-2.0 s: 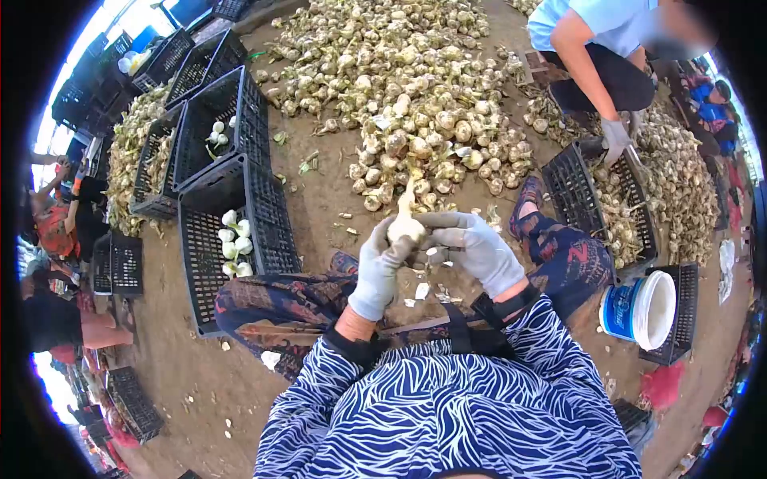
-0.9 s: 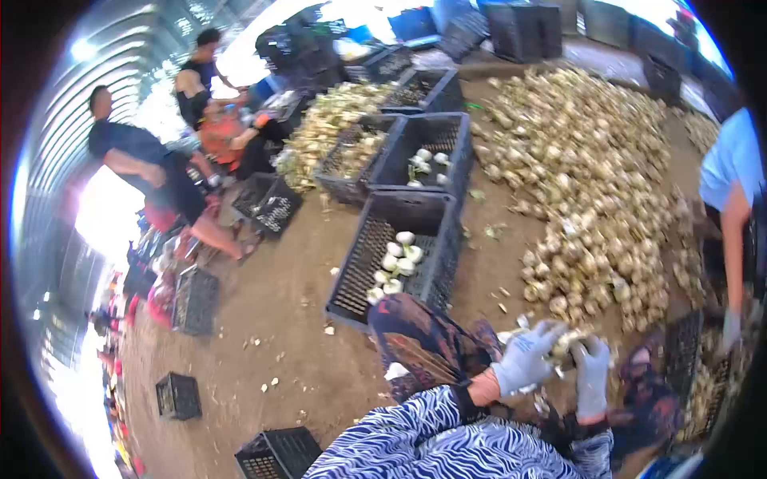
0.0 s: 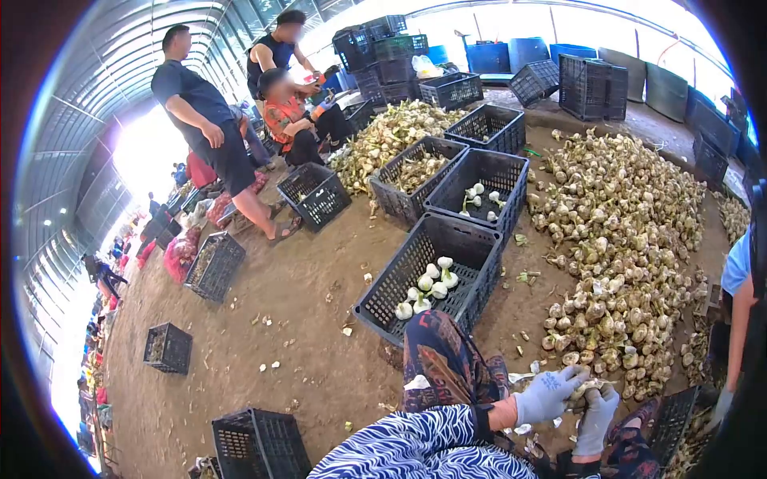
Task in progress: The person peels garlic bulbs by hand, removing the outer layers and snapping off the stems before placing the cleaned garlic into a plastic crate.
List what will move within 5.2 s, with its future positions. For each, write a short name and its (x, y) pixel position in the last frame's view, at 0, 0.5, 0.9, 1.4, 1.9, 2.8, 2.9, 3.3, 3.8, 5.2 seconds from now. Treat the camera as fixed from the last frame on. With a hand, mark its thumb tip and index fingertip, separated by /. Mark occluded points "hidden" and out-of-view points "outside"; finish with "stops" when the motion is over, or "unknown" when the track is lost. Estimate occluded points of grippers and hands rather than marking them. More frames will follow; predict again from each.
garlic bulb: (582, 392) (578, 384) (581, 385) (568, 373) (563, 387) (579, 385) (591, 377) (589, 371) (578, 381) (577, 370)
left hand: (561, 402)/(586, 373) (578, 380)/(587, 373) (583, 373)/(591, 372) (563, 356)/(570, 353) (562, 357)/(570, 372) (580, 369)/(580, 374) (582, 374)/(586, 361) (586, 373)/(589, 355) (580, 385)/(586, 369) (573, 374)/(577, 354)
right hand: (590, 390)/(587, 389) (595, 389)/(587, 384) (591, 386)/(586, 385) (574, 394)/(579, 391) (567, 396)/(560, 393) (581, 392)/(587, 371) (587, 386)/(599, 366) (592, 377)/(598, 369) (598, 379)/(589, 378) (584, 382)/(593, 369)

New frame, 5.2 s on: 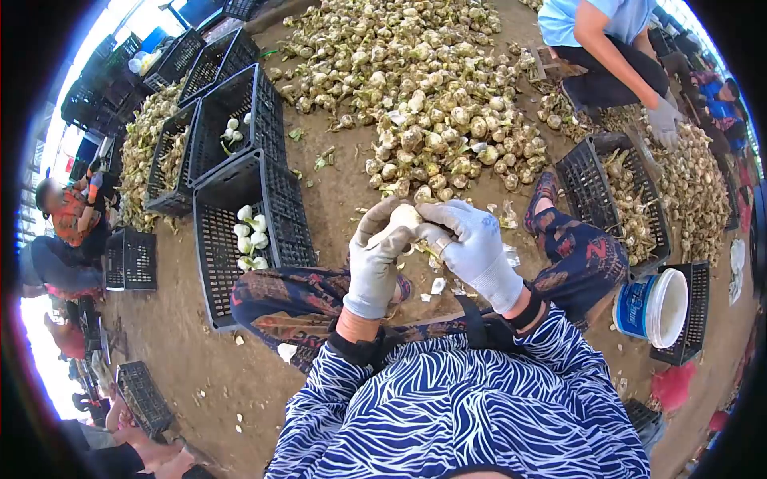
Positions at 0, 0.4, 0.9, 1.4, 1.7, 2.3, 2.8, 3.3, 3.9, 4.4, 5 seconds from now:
garlic bulb: hidden hidden hidden hidden hidden hidden (392, 206) (391, 226) (450, 224) (440, 225) (452, 234)
left hand: (403, 230)/(395, 202) (404, 234)/(396, 203) (373, 232)/(397, 205) (386, 209)/(405, 207) (400, 216)/(420, 215) (305, 141)/(310, 145) (394, 208)/(374, 203) (391, 227)/(388, 220) (461, 235)/(453, 220) (456, 243)/(439, 208) (455, 253)/(452, 216)
right hand: (425, 229)/(423, 207) (437, 203)/(438, 201) (441, 218)/(428, 190) (656, 445)/(726, 356) (444, 415)/(386, 386) (515, 94)/(505, 86) (509, 128)/(502, 117) (518, 132)/(506, 124) (500, 155)/(493, 150) (455, 207)/(449, 213) (463, 230)/(454, 224)

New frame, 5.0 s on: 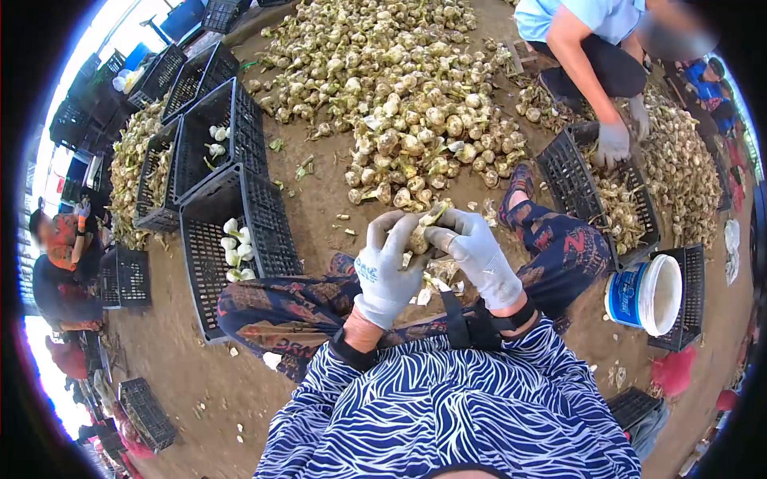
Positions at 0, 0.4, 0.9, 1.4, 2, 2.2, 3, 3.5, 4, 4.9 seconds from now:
garlic bulb: (418, 236) (412, 236) (405, 224) (407, 222) (365, 236) (358, 233) (388, 229) (395, 217) (390, 238) (379, 238)
left hand: (423, 255)/(416, 218) (418, 250)/(409, 218) (411, 234)/(394, 206) (412, 241)/(393, 210) (361, 232)/(368, 217) (354, 231)/(367, 220) (397, 245)/(374, 212) (366, 213)/(378, 215) (366, 221)/(393, 225) (357, 222)/(384, 209)
right hand: (429, 232)/(420, 226) (432, 232)/(426, 225) (436, 232)/(425, 223) (430, 230)/(424, 225) (373, 225)/(375, 229) (374, 229)/(371, 237) (414, 230)/(408, 228) (410, 233)/(403, 229) (410, 248)/(396, 247) (459, 202)/(433, 189)

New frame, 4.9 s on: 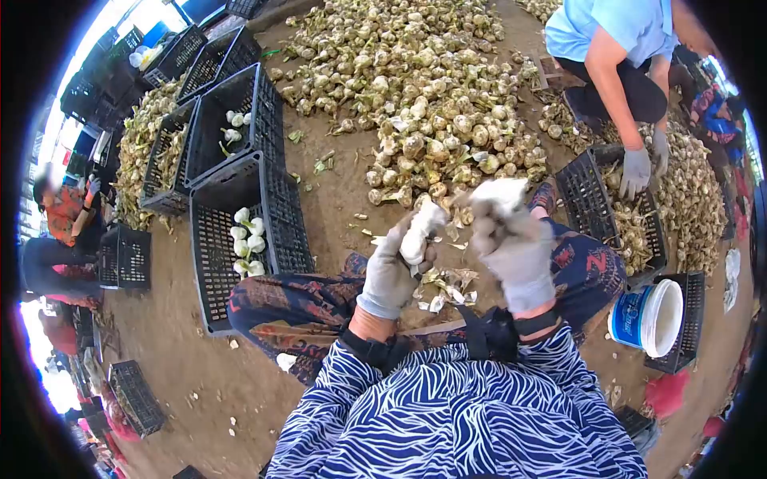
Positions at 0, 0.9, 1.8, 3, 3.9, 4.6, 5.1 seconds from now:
garlic bulb: (415, 244) (425, 245) (532, 218) (436, 217) (416, 233) (401, 229) (249, 96)
left hand: (395, 226)/(420, 215) (399, 229)/(427, 220) (435, 222)/(451, 220) (423, 228)/(411, 199) (397, 229)/(415, 205) (390, 225)/(405, 209) (241, 122)/(257, 112)
right hand: (507, 217)/(481, 201) (474, 207)/(468, 207) (521, 231)/(515, 206) (456, 217)/(454, 214) (421, 207)/(413, 210) (416, 220)/(416, 214) (506, 116)/(499, 118)

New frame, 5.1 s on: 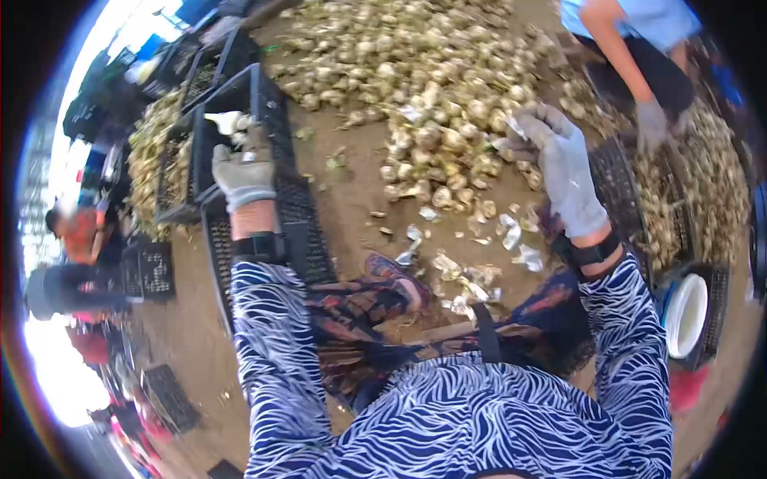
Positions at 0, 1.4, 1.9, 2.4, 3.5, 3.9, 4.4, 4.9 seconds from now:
garlic bulb: (230, 122) (240, 140) stops
garlic bulb: hidden (437, 258) (455, 269) (447, 258) (436, 263) (437, 272) (441, 250) (425, 277)
left hand: (233, 143)/(248, 129) (454, 273)/(433, 237) (459, 290)/(447, 244) (419, 255)/(430, 235) (411, 251)/(442, 247) (413, 261)/(441, 253) (415, 263)/(433, 240) (394, 257)/(433, 245)
right hand: (528, 118)/(520, 120) (466, 257)/(449, 242) (472, 271)/(467, 250) (475, 261)/(467, 247) (466, 268)/(456, 258) (490, 232)/(488, 226) (460, 274)/(461, 259) (491, 254)/(493, 249)

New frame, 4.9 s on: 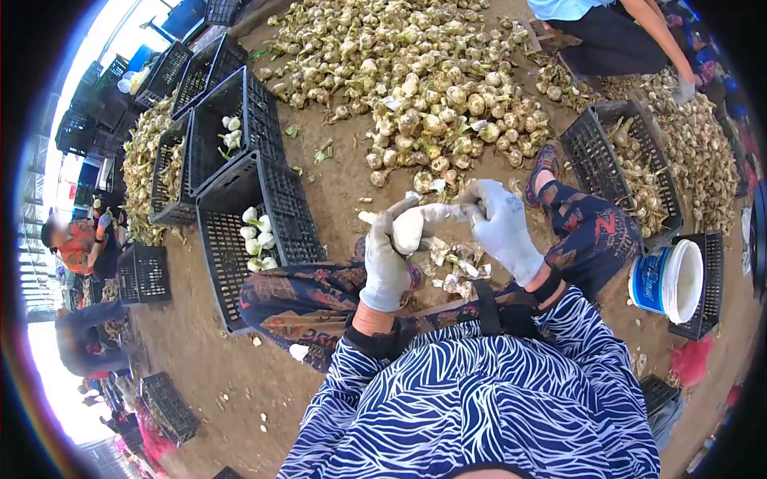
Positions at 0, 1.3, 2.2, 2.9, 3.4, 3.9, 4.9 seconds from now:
garlic bulb: hidden (401, 120) (431, 206) (441, 217) (430, 222) (421, 226) (444, 259)
left hand: (375, 211)/(412, 201) (404, 120)/(395, 114) (451, 229)/(395, 170) (453, 236)/(415, 181) (438, 241)/(413, 186) (434, 233)/(405, 194) (446, 258)/(456, 238)
right hand: (468, 206)/(469, 201) (545, 70)/(535, 68) (423, 192)/(431, 193) (457, 208)/(441, 185) (443, 215)/(438, 198) (446, 211)/(437, 202) (446, 173)/(452, 160)

